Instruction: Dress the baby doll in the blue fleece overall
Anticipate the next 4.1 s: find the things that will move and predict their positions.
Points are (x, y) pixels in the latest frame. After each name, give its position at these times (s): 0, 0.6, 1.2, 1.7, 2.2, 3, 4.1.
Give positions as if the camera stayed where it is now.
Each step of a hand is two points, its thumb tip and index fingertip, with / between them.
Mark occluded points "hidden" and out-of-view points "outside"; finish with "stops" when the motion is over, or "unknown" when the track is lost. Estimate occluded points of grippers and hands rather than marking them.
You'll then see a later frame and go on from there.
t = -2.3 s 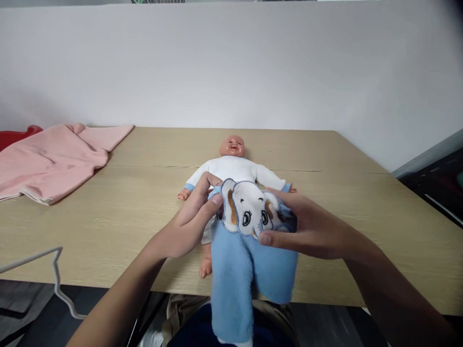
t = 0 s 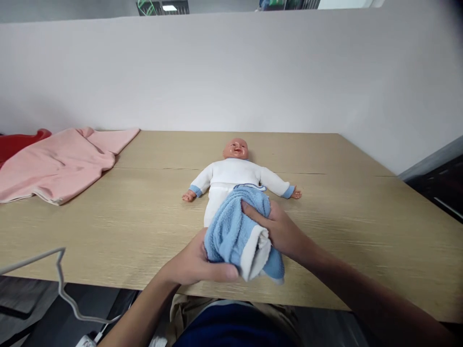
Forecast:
blue fleece overall: (240, 229) (238, 231) (235, 237) (217, 259) (219, 268) (219, 257) (227, 233)
left hand: (236, 266)/(239, 254) (235, 236)/(221, 216) (215, 233)/(213, 219) (201, 257)/(203, 254) (204, 265)/(194, 277) (203, 262)/(208, 240) (209, 236)/(206, 227)
right hand: (233, 206)/(233, 205) (229, 231)/(232, 213) (232, 228)/(232, 210) (226, 255)/(223, 249) (227, 265)/(228, 261) (231, 261)/(224, 245) (233, 240)/(232, 235)

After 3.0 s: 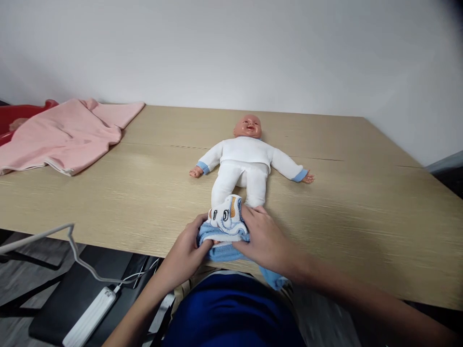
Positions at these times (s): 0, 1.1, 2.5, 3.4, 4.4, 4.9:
blue fleece overall: (226, 233) (236, 212) (254, 206) (272, 209) (261, 205) (263, 207)
baby doll in white clothes: (244, 164) (241, 162) (249, 164) (253, 162) stops
left hand: (210, 236)/(215, 217) (218, 213)/(214, 204) (227, 197)/(226, 180) (267, 202)/(263, 198) (249, 205)/(263, 183) (262, 197)/(260, 191)
right hand: (237, 238)/(231, 223) (241, 219)/(240, 214) (261, 192)/(263, 186) (290, 183)/(279, 194) (291, 167)/(291, 182) (289, 173)/(278, 181)

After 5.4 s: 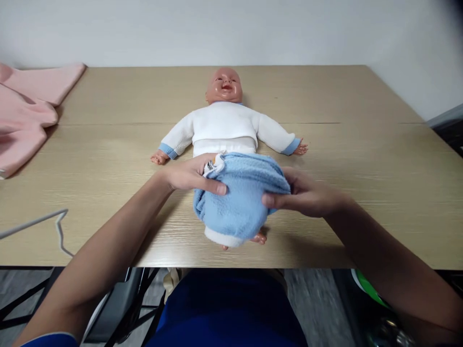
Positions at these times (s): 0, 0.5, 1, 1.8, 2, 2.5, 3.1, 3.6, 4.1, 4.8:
blue fleece overall: (242, 196) (242, 188) (248, 195) (248, 221) (252, 225) (256, 224) (257, 206) (251, 203) (251, 208) (245, 197)
baby doll in white clothes: (225, 137) (225, 137) (225, 137) (225, 137) (222, 145) (227, 148) (223, 151) (223, 151) (223, 148) (225, 140)
left hand: (228, 197)/(245, 175) (230, 205)/(249, 184) (248, 180)/(251, 177) (239, 216)/(263, 185) (244, 216)/(266, 181) (244, 220)/(276, 167) (249, 214)/(270, 176) (246, 209)/(267, 173) (242, 217)/(260, 181) (246, 201)/(249, 180)
right hand: (258, 205)/(254, 197) (248, 226)/(243, 208) (250, 183)/(247, 175) (256, 230)/(252, 205) (261, 234)/(264, 209) (263, 232)/(269, 209) (272, 217)/(275, 203) (267, 208)/(269, 201) (266, 221)/(272, 212) (275, 201)/(266, 184)

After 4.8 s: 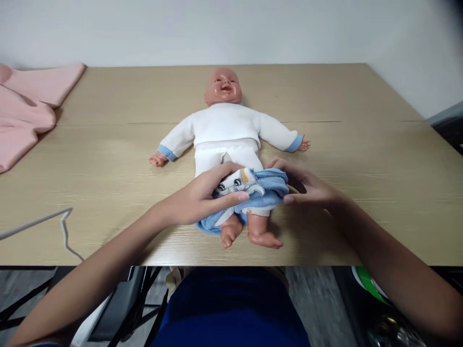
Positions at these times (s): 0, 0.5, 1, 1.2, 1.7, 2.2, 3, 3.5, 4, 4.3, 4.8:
blue fleece overall: (247, 196) (236, 189) (236, 179) (233, 176) (229, 163) (233, 155) (235, 160) (237, 166) stops
baby doll in white clothes: (227, 140) (228, 133) (228, 133) (228, 133) (228, 133) (228, 133) (228, 116) (232, 116) (231, 123) stops
left hand: (249, 200)/(251, 179) (205, 191)/(201, 191) (212, 178)/(207, 175) (206, 161)/(202, 160) (208, 146)/(202, 145) (210, 126)/(210, 136) (208, 155)/(214, 143) (205, 135)/(205, 140) (201, 149)/(204, 153) (191, 148)/(203, 150) (208, 151)/(202, 152)
right hand: (276, 199)/(268, 183) (258, 161)/(261, 159) (252, 161)/(255, 158) (251, 148)/(253, 147) (246, 139)/(251, 143) (251, 111)/(251, 125) (260, 162)/(255, 157) (260, 154)/(275, 154) (265, 154)/(264, 157) (278, 152)/(273, 158) (279, 150)/(278, 156)

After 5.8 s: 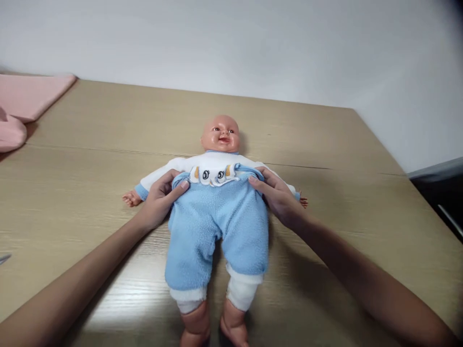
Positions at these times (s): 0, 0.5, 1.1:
blue fleece overall: (218, 220) (217, 222) (221, 230)
left hand: (188, 184)/(184, 188) (185, 186)/(174, 172) (251, 190)/(250, 179)
right hand: (246, 179)/(246, 179) (264, 280)/(259, 279) (266, 323)/(255, 319)

